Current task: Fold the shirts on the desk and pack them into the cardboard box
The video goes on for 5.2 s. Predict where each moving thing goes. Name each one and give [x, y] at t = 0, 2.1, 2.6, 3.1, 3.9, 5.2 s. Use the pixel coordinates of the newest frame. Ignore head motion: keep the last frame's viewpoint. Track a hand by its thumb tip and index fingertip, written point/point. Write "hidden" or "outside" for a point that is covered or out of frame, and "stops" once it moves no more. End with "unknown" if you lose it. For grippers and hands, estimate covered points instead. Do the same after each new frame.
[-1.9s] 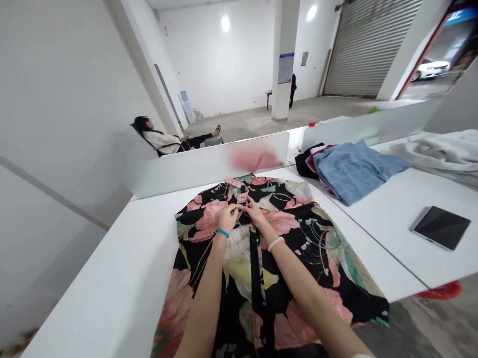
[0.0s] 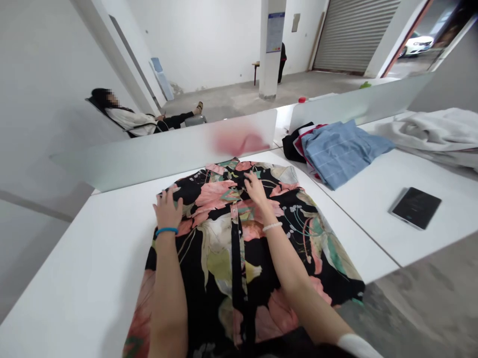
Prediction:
black floral shirt: [239, 254] [255, 291] [235, 217] [232, 222] [242, 256] [247, 257]
left hand: [181, 200]/[172, 190] [107, 331]/[117, 348] [194, 218]/[192, 211] [188, 241]/[175, 229] [202, 270]/[187, 253] [249, 209]/[243, 199]
right hand: [246, 180]/[243, 174] [382, 233]/[374, 228] [277, 193]/[276, 183] [281, 206]/[279, 194] [326, 223]/[321, 216] [351, 240]/[349, 238]

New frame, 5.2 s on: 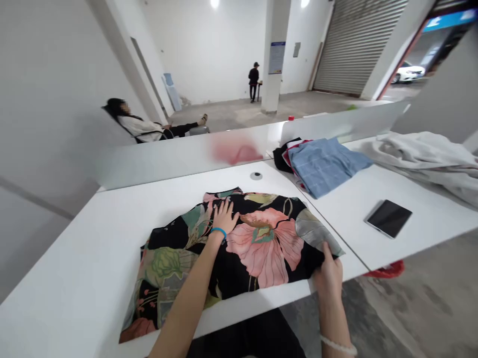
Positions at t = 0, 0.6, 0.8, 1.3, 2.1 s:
black floral shirt: [232, 254] [207, 256] [200, 252] [190, 264] [188, 261]
left hand: [237, 211]/[233, 202] [131, 275]/[143, 258] [111, 299]/[127, 282] [151, 264]/[142, 254] [188, 254]/[188, 239]
right hand: [323, 241]/[323, 240] [246, 207]/[249, 197] [135, 299]/[139, 264] [209, 284]/[205, 267] [207, 298]/[202, 273]

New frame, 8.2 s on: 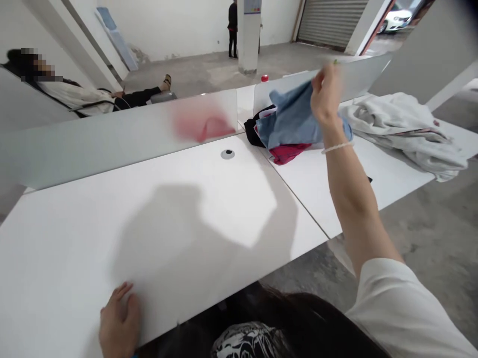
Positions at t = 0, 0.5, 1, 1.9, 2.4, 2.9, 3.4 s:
blue checked shirt: [297, 119] [237, 168] [165, 225] [103, 289] [154, 264] [145, 270] [175, 257]
left hand: [135, 293]/[136, 281] [225, 261]/[233, 245] [130, 298]/[133, 276] outside [99, 297]/[108, 275] outside [140, 283]/[136, 262]

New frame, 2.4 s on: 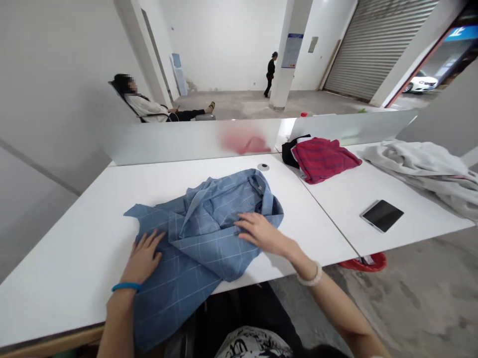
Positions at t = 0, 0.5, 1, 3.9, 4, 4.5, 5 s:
blue checked shirt: [205, 234] [212, 228] [223, 231] [232, 216] [234, 215] [227, 221] [228, 226]
left hand: [158, 249]/[163, 236] [194, 317]/[206, 297] [191, 247]/[187, 231] [219, 278]/[217, 254] [220, 271]/[218, 253] [182, 262]/[184, 247] [233, 306]/[244, 284]
right hand: [239, 234]/[235, 222] [265, 226]/[255, 227] [267, 229]/[258, 224] unknown

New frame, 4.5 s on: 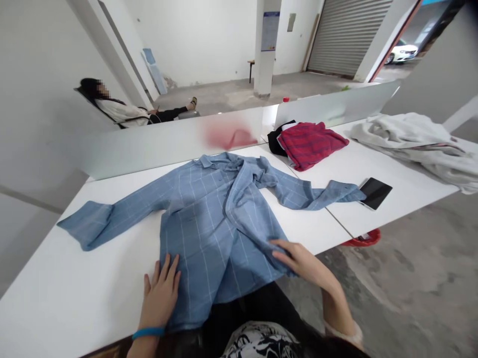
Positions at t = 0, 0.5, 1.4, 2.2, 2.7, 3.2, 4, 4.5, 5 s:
blue checked shirt: [217, 224] [218, 229] [226, 250] [231, 243] [221, 223] [218, 225] [220, 222] [221, 229] [222, 232]
left hand: [175, 274]/[177, 257] [232, 310]/[241, 286] [243, 325]/[247, 321] [225, 191]/[228, 201] [222, 168]/[221, 166] [221, 175]/[218, 173] [216, 169]/[214, 170] [212, 180]/[208, 176] [219, 189]/[215, 182]
right hand: [274, 251]/[265, 243] [288, 297]/[262, 270] outside/[298, 355] [324, 269]/[324, 265] [263, 251]/[257, 235] [261, 245]/[258, 228] [300, 209]/[307, 201] [301, 208]/[307, 201] [304, 209]/[311, 200]

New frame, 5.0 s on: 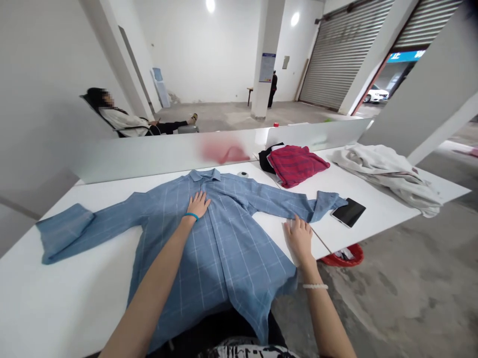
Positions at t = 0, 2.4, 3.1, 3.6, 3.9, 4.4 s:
blue checked shirt: [209, 244] hidden [209, 214] [218, 204] [225, 203] [218, 207]
left hand: [210, 201]/[207, 194] [238, 283]/[242, 259] [258, 218]/[253, 208] [249, 221]/[248, 212] [255, 256]/[259, 235] [266, 264]/[269, 241]

